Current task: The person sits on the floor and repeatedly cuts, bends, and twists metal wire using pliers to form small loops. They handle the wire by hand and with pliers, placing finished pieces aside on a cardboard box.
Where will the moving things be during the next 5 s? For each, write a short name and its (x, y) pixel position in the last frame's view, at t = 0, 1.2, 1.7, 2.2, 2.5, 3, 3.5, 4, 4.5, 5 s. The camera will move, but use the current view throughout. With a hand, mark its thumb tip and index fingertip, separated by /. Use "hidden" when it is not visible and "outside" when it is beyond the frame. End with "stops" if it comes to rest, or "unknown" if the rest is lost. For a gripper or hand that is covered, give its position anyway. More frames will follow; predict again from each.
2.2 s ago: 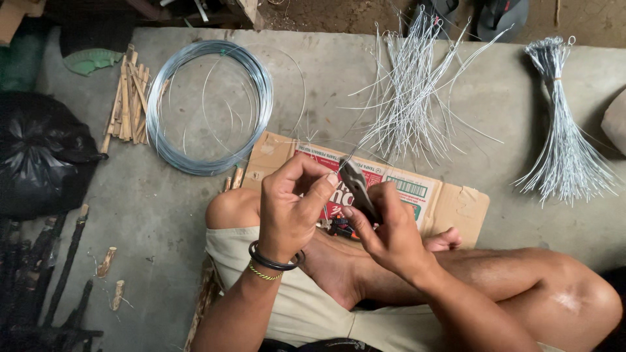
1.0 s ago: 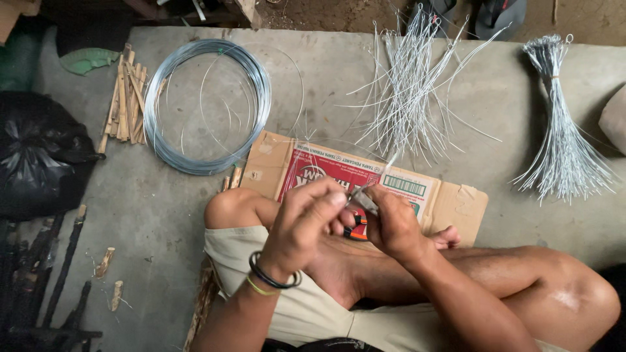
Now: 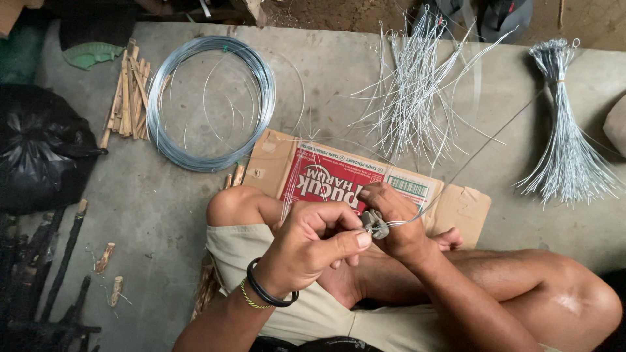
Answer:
grey pliers with green handles: (376, 223) (364, 209) (364, 209) (363, 208) (363, 204) (351, 186) (373, 195) (391, 199) stops
thin looped wire piece: (371, 230) (351, 195) (350, 196) (350, 195) (349, 192) (324, 174) (338, 182) (372, 224) (374, 230) (330, 188)
left hand: (364, 236)/(360, 245) (350, 202)/(346, 206) (348, 205)/(344, 211) (346, 203)/(342, 209) (345, 198)/(341, 204) (319, 167)/(314, 174) (334, 185)/(327, 187) (363, 227)/(361, 224) (361, 213)/(360, 216) (291, 169)/(287, 162)
right hand: (360, 208)/(367, 191) (355, 226)/(352, 209) (357, 224)/(357, 212) (361, 220)/(362, 209) (361, 217)/(362, 198) (355, 201)/(361, 198) (364, 219)/(364, 204) (375, 230)/(368, 212) (392, 230)/(383, 237) (367, 216)/(359, 202)

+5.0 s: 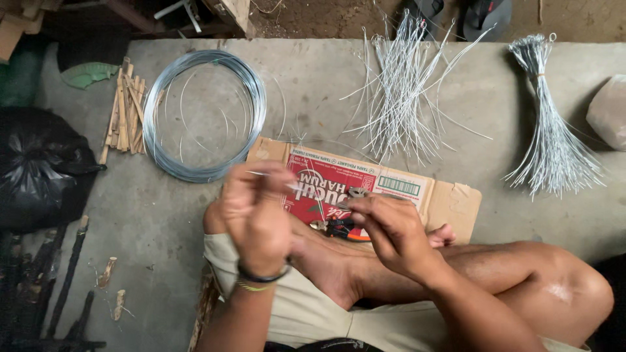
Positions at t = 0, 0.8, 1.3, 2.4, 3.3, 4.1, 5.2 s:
orange and black wire cutters: (346, 231) hidden hidden (347, 200) (345, 198) (343, 206) (349, 212)
thin looped wire piece: (318, 191) (292, 232) (317, 229) (309, 170) (325, 174) (308, 168) hidden
left hand: (278, 174)/(275, 167) (171, 224)/(155, 222) (315, 242)/(316, 235) (301, 178)/(305, 170) (320, 180)/(323, 173) (318, 192)/(325, 183) (359, 157)/(382, 134)
right hand: (357, 216)/(347, 203) (332, 239)/(324, 230) (331, 245)/(324, 235) (352, 213)/(344, 196) (338, 214)/(338, 201) (345, 219)/(349, 193) (348, 228)/(355, 204)

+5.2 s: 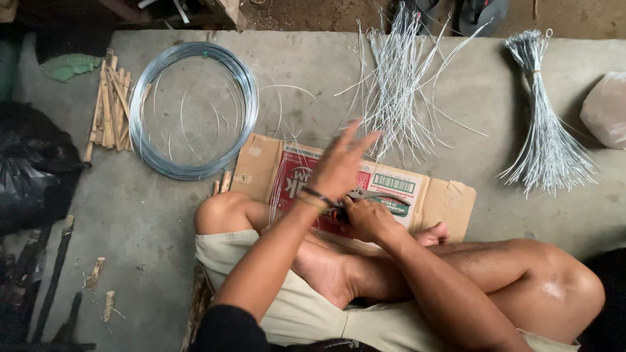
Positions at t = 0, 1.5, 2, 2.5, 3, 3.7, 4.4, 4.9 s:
orange and black wire cutters: (342, 213) (353, 224) stops
thin wire strand with twisted loop: (293, 90) (293, 90) (293, 90) (296, 93) (355, 114) (345, 131) (364, 174) (367, 173)
left hand: (352, 157)/(376, 133) (322, 219)/(331, 202) (347, 209)/(336, 204) (343, 207)/(341, 207) (341, 209)/(336, 204) (305, 148)/(309, 125) (337, 179)/(343, 171) (351, 196)/(352, 165)
right hand: (342, 228)/(348, 204) (334, 194)/(339, 187) (311, 138)/(311, 122) (306, 106)/(302, 99) (367, 121)/(363, 114) (390, 153)/(388, 137) (409, 190)/(408, 177) (397, 188)/(392, 174)

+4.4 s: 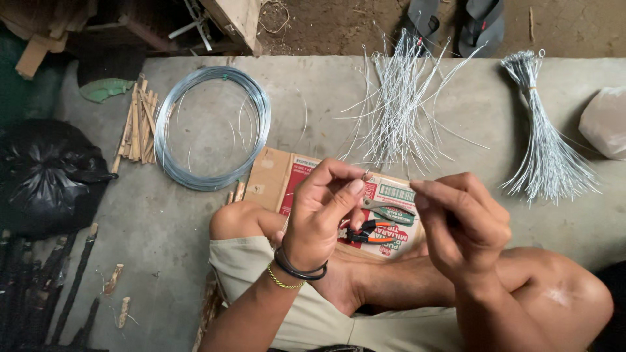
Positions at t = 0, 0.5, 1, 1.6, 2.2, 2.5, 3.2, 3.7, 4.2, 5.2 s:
thin wire strand with twisted loop: (383, 178) (386, 177) (385, 188) (372, 191) (381, 199) (380, 209) (375, 257) (379, 269) (378, 244) (370, 226)
left hand: (358, 184)/(363, 178) (371, 200)/(371, 172) (374, 208)/(375, 190) (365, 198)/(354, 194) (378, 220)/(367, 191) (378, 214)/(370, 200) (379, 259)/(382, 246) (381, 271)/(384, 258) (387, 252)/(377, 238) (379, 236)/(367, 225)
right hand: (424, 195)/(423, 181) (413, 193)/(408, 179) (406, 197)/(400, 188) (373, 207)/(376, 191) (393, 205)/(394, 207) (388, 216)/(390, 215) (397, 253)/(396, 252) (398, 263)/(395, 260) (396, 247)/(398, 248) (383, 231)/(386, 232)

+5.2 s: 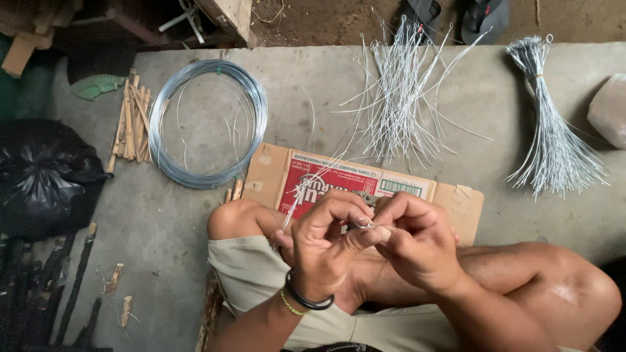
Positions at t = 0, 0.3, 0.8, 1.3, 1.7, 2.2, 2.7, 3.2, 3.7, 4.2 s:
grey pliers with green handles: (376, 201) (376, 201) (376, 201) (376, 201) (376, 201) (376, 201) (376, 201) (376, 201) (378, 205) (351, 189)
thin wire strand with twisted loop: (366, 224) (373, 208) (365, 243) (359, 213) (359, 224) (349, 224) (352, 202) (305, 175) (302, 175) (311, 172)
left hand: (375, 234)/(363, 223) (369, 212)/(366, 209) (375, 250)/(368, 234) (363, 216)/(351, 218) (367, 238)/(359, 221) (362, 232)/(351, 224) (343, 213)/(346, 205) (298, 171)/(296, 169) (293, 171)/(291, 169) (305, 180)/(302, 177)
right hand: (380, 228)/(383, 229) (372, 218)/(383, 218) (383, 239)/(383, 237) (371, 222)/(378, 221) (377, 225)/(380, 224) (370, 227)/(373, 229) (372, 208)/(364, 196) (346, 229)/(338, 207) (360, 215)/(365, 191) (357, 195)/(365, 186)

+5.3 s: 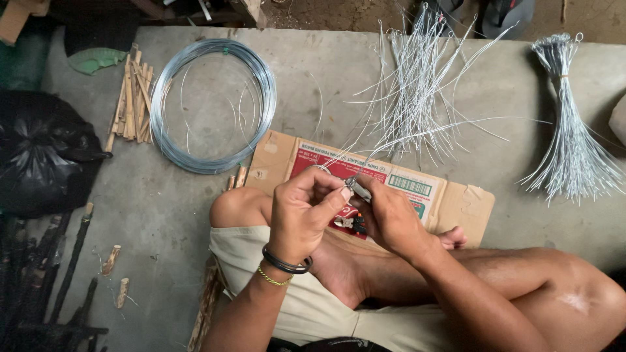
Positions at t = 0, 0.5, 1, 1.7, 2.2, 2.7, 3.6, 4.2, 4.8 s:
grey pliers with green handles: (363, 193) (365, 194) (366, 203) (366, 209) (365, 201) (380, 209) (348, 192) (353, 192) (348, 194)
thin wire strand with twisted loop: (348, 185) (354, 185) (362, 206) (363, 210) (363, 207) (372, 219) (336, 181) (340, 185) (340, 185)
left hand: (345, 191)/(342, 189) (351, 194)/(349, 193) (349, 210)/(351, 223) (356, 213)/(355, 224) (350, 209)/(350, 223) (358, 221)/(357, 241) (334, 190)/(326, 197) (333, 190)/(334, 195) (338, 191)/(335, 194)
right hand: (356, 201)/(358, 176) (362, 199)/(362, 183) (357, 206)/(361, 182) (360, 207)/(366, 194) (361, 209)/(360, 188) (359, 212)/(360, 197) stops

